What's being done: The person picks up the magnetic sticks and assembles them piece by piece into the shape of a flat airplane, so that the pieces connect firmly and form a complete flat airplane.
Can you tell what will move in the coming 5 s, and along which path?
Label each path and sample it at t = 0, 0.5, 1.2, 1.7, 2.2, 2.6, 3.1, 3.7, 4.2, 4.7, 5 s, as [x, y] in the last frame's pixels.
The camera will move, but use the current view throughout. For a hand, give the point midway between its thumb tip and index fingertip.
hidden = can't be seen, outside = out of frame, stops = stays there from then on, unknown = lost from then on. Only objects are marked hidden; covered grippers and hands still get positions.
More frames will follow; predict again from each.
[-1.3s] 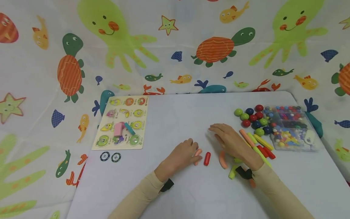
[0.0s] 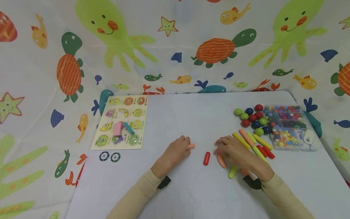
pink curved magnetic stick: [190, 147] [188, 145] [185, 141] [184, 139] [185, 138] [184, 139] [184, 140] [183, 139] [184, 139] [184, 140] [182, 148]
pink curved magnetic stick: [220, 160] [216, 161] [203, 136] [198, 133] [197, 134] [198, 132] [202, 129] [197, 133] [195, 136] [191, 136] [187, 135]
left hand: [186, 148] [185, 147] [182, 142] [182, 140] [182, 141] [181, 141] [181, 140] [181, 140] [181, 140] [183, 140] [183, 136]
right hand: [216, 157] [215, 161] [202, 139] [197, 136] [196, 137] [198, 135] [197, 132] [193, 135] [193, 139] [191, 139] [188, 137]

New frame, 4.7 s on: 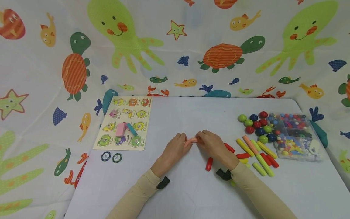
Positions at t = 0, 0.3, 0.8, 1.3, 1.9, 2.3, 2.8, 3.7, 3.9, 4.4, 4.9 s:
pink curved magnetic stick: [187, 144] [185, 152] [184, 153] stops
pink curved magnetic stick: [194, 140] [191, 139] [192, 138] [186, 136] stops
short red magnetic stick: [209, 164] [209, 164] [209, 164] [209, 164] [206, 157] [203, 141] [199, 137] [197, 131] [200, 133] [201, 136] [197, 137]
left hand: [186, 144] [186, 140] [186, 141] [179, 140] stops
right hand: [194, 143] [192, 141] [200, 143] [207, 159] [203, 160] [200, 143] [196, 139] [193, 133] [194, 135] [197, 138] [195, 139]

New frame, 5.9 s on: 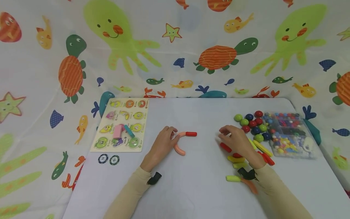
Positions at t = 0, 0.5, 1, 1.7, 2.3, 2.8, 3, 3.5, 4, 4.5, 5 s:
short red magnetic stick: [225, 147] [225, 145] [218, 145] [193, 152] [193, 151] [193, 151] [192, 153] [191, 153] stops
left hand: [176, 136] [182, 152] [181, 155] [182, 155] [182, 155] [182, 155] [182, 154] [181, 155] [182, 147] [180, 134] [182, 135]
right hand: [217, 134] [221, 147] [213, 148] [188, 154] [187, 153] [189, 155] [190, 155] [189, 155] [191, 152] [218, 123] [236, 112]

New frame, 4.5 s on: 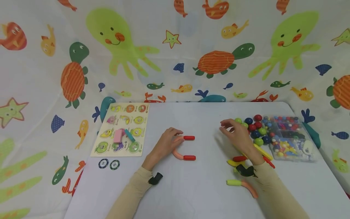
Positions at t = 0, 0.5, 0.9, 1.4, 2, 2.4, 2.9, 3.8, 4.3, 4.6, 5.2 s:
green magnetic ball: [238, 121] [238, 121] [236, 122] [236, 121] [231, 119] [210, 129] [199, 137] stops
left hand: [180, 138] [182, 139] [184, 139] [184, 139] [184, 139] [184, 139] [183, 139] [184, 137] [186, 141] [188, 144] [191, 154]
right hand: [218, 126] [236, 115] [234, 118] [234, 121] [228, 119] [207, 129] [195, 137] [197, 136] [220, 128] [237, 127] [244, 129]

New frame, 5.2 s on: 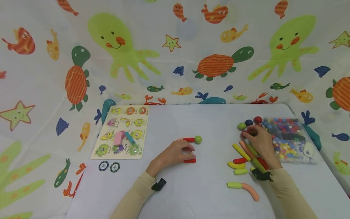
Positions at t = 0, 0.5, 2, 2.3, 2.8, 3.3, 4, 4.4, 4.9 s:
pink curved magnetic stick: hidden [177, 141] [176, 138] [176, 138] [176, 138] [171, 137] [170, 136] [171, 135] hidden
short red magnetic stick: [189, 140] [189, 140] [186, 138] [186, 137] [186, 137] [180, 136] stops
short red magnetic stick: [190, 161] [190, 160] [187, 155] [188, 155] [188, 155] [182, 153] stops
green magnetic ball: [198, 139] [198, 139] [196, 138] [196, 138] [196, 137] [190, 136] stops
red magnetic ball: [245, 134] [245, 134] [202, 149] [199, 153] [197, 154] [191, 154] stops
left hand: [191, 155] [189, 163] [186, 157] [186, 157] [186, 157] [180, 156] [179, 156] [180, 149] [176, 136]
right hand: [244, 131] [242, 134] [199, 150] [195, 154] [193, 156] [207, 145] [238, 145] [238, 158] [233, 159]

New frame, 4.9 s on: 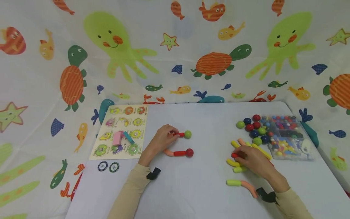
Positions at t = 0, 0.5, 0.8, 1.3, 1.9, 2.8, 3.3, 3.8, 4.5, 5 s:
short red magnetic stick: [236, 155] [230, 147] [217, 136] [202, 125] [190, 125] [188, 128] stops
left hand: [175, 135] [177, 135] [177, 136] [177, 137] [178, 138] [178, 138] [178, 138] [179, 137] [181, 134] [186, 131]
right hand: [232, 157] [226, 149] [213, 139] [197, 126] [187, 123] [187, 126] [209, 120] [237, 118] [237, 124] [233, 124]

